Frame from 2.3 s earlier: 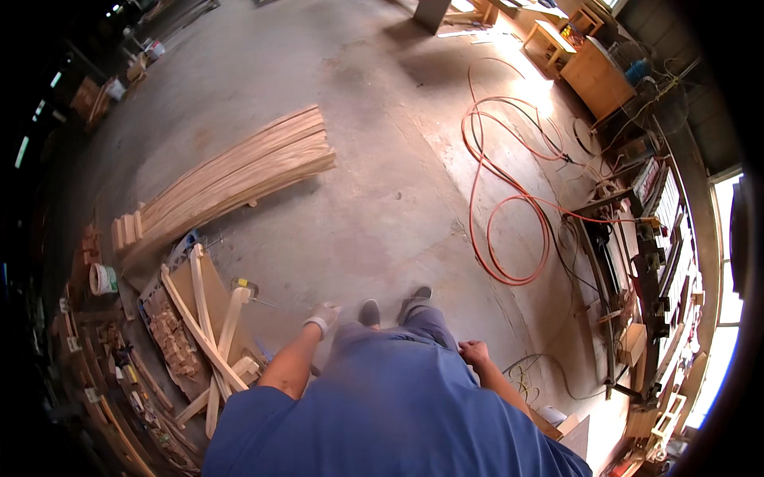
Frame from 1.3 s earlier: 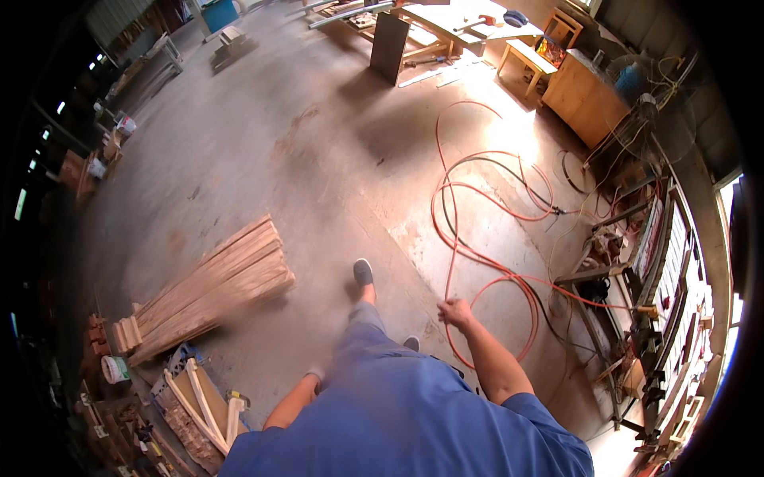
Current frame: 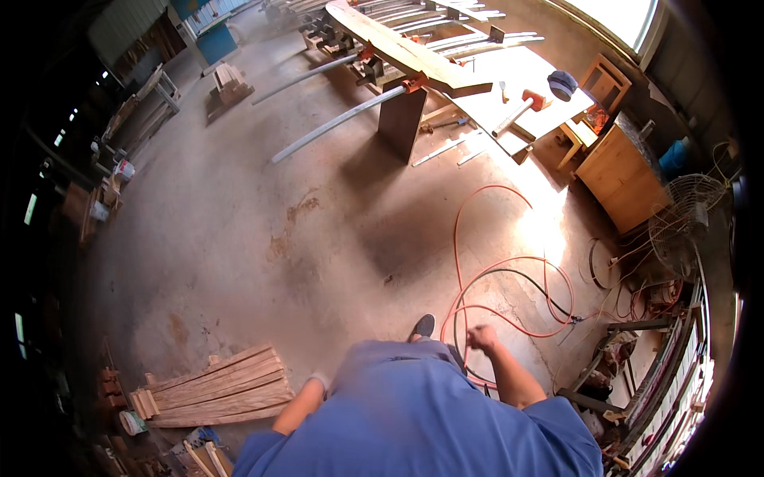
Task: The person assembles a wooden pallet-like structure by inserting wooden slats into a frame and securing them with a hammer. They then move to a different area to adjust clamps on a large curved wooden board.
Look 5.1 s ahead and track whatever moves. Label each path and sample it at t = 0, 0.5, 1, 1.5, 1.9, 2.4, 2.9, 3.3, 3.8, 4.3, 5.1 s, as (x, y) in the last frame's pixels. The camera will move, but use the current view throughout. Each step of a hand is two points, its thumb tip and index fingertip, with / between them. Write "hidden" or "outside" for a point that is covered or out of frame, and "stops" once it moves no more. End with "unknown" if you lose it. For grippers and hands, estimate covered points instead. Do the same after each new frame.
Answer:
pipe clamp with orange jaws and crank handle: (380, 99) (380, 99) (380, 99) (393, 110) (392, 117) (401, 124) (404, 130) (407, 125) stops
left hand: (336, 368)/(335, 369) (377, 247)/(375, 245) (394, 130)/(386, 110) (392, 126)/(381, 114) (392, 130)/(383, 123) (399, 130)/(393, 125) (396, 125)/(396, 126) stops
right hand: (466, 331)/(467, 336) (471, 244)/(469, 250) (505, 144)/(503, 152) (486, 78)/(488, 93) (466, 72)/(475, 90) (474, 91)/(481, 94) (479, 105)/(489, 104) (474, 100)/(489, 99) (469, 82)/(481, 96) (479, 71)/(483, 88) (493, 76)/(492, 84)

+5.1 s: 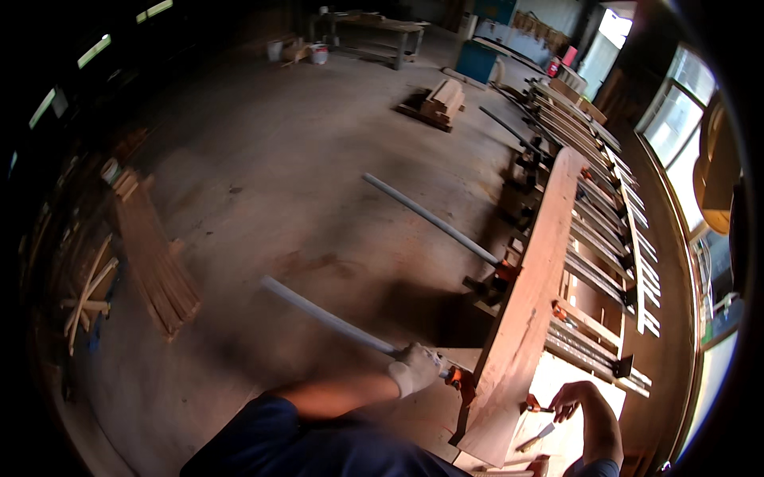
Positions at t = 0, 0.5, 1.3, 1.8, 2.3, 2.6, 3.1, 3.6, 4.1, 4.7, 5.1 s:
pipe clamp with orange jaws and crank handle: (442, 370) (448, 372) (447, 374) (433, 374) (424, 365) (425, 361) (429, 362) (425, 362) (417, 359) (517, 396) (513, 404)
left hand: (432, 365)/(430, 364) (436, 367)/(433, 366) (433, 368)/(432, 368) (425, 366)/(425, 366) (412, 366)/(421, 354) (409, 360)/(420, 348) (410, 360)/(421, 346) (411, 361)/(424, 347) (441, 373)/(460, 352) (549, 389)/(548, 386) (532, 415)/(529, 416)
right hand: (556, 414)/(549, 415) (544, 422)/(555, 420) (543, 427)/(553, 425) (542, 421)/(538, 426) (539, 414)/(535, 417) (551, 397)/(541, 404) (563, 392)/(548, 401) (560, 396)/(544, 408) (554, 402)/(537, 415) (555, 393)/(537, 411) (555, 405)/(536, 418)

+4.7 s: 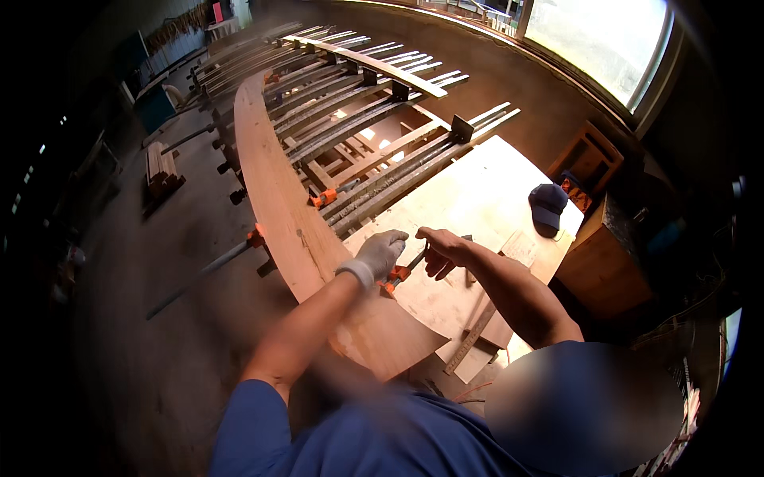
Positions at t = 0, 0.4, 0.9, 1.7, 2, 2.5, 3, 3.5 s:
pipe clamp with orange jaws and crank handle: (394, 278) (406, 281) (402, 286) (394, 287) (393, 286) (393, 280) (390, 280) (383, 292)
left hand: (404, 243)/(405, 239) (435, 261)/(435, 264) (439, 260)/(436, 270) (427, 269)/(425, 272) (423, 267)/(416, 266) (435, 250)/(420, 268) (431, 258)/(413, 267) (433, 264)/(414, 259)
right hand: (419, 234)/(428, 259) (430, 240)/(435, 264) (427, 246)/(429, 271) (419, 247)/(420, 258) (423, 250)/(418, 264) (432, 260)/(417, 271) (429, 265)/(409, 269) (434, 270)/(424, 271)

